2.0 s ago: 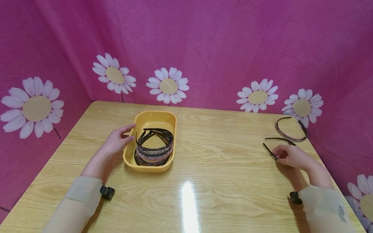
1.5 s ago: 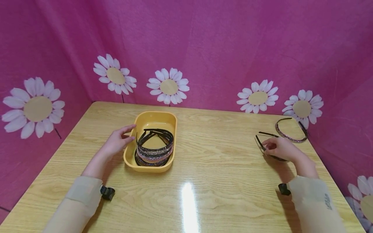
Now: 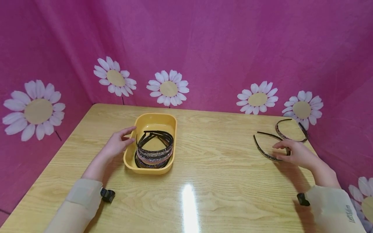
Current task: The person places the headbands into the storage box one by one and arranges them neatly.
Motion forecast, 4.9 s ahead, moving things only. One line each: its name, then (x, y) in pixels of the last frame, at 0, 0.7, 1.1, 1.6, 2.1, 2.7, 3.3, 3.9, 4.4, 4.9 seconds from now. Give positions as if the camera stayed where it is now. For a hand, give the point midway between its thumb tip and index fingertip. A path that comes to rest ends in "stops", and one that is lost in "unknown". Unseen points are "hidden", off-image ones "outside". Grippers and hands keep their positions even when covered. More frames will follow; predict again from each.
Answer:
black glitter headband: (270, 149) (270, 148) (271, 148) (272, 147) (269, 145) (268, 142) (266, 136) (262, 129) (255, 124) (245, 118)
right hand: (273, 151) (275, 158) (275, 157) (273, 155) (272, 152) (272, 145) (269, 139) (266, 133) (262, 128) (253, 124)

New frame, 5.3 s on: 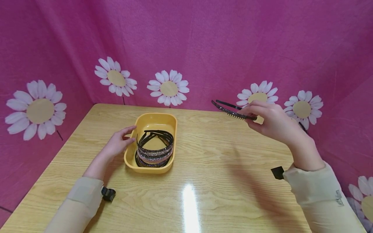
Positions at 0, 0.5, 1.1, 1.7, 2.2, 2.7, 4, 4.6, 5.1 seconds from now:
black glitter headband: (234, 113) (219, 106) (198, 104) (179, 105) (166, 112) (156, 126) (152, 141) (152, 143) (154, 144)
right hand: (244, 118) (228, 112) (210, 110) (192, 112) (176, 119) (166, 132) (158, 145) (159, 147) (162, 144)

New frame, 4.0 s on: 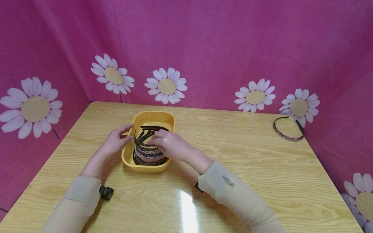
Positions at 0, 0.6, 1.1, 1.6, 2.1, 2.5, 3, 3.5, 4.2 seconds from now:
right hand: (156, 143) (157, 145) (160, 142) (168, 136) (180, 129) (194, 124) (216, 118) (235, 114) (256, 116)

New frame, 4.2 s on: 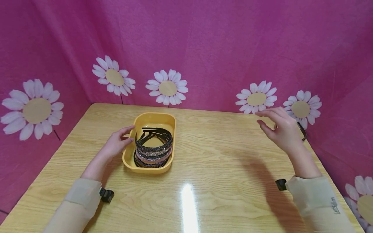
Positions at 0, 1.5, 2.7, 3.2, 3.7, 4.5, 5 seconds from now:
purple rhinestone headband: (302, 132) (302, 132) (285, 129) (286, 129) (285, 130) (281, 128) (282, 126)
right hand: (257, 118) (279, 128) (278, 134) (280, 135) (279, 136) (281, 132) (285, 129)

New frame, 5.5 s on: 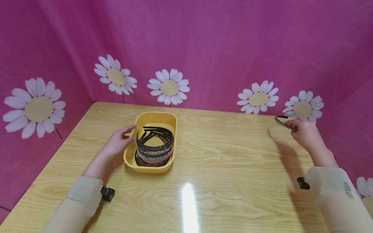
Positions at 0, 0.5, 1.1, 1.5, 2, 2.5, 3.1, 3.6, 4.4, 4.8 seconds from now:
purple rhinestone headband: (286, 123) (285, 118) (281, 111) (276, 106) (266, 103) (250, 101) (228, 100) (209, 99) (181, 100) (168, 108)
right hand: (288, 126) (287, 121) (286, 115) (281, 111) (270, 108) (254, 109) (234, 109) (216, 110) (190, 109) (177, 117)

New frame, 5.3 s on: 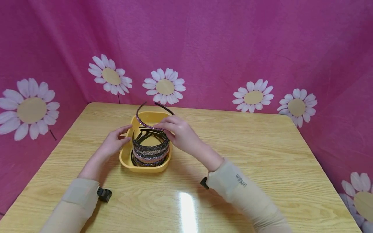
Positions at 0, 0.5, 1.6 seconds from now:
purple rhinestone headband: (153, 121) (149, 133) (149, 138)
right hand: (163, 128) (158, 138) (159, 142)

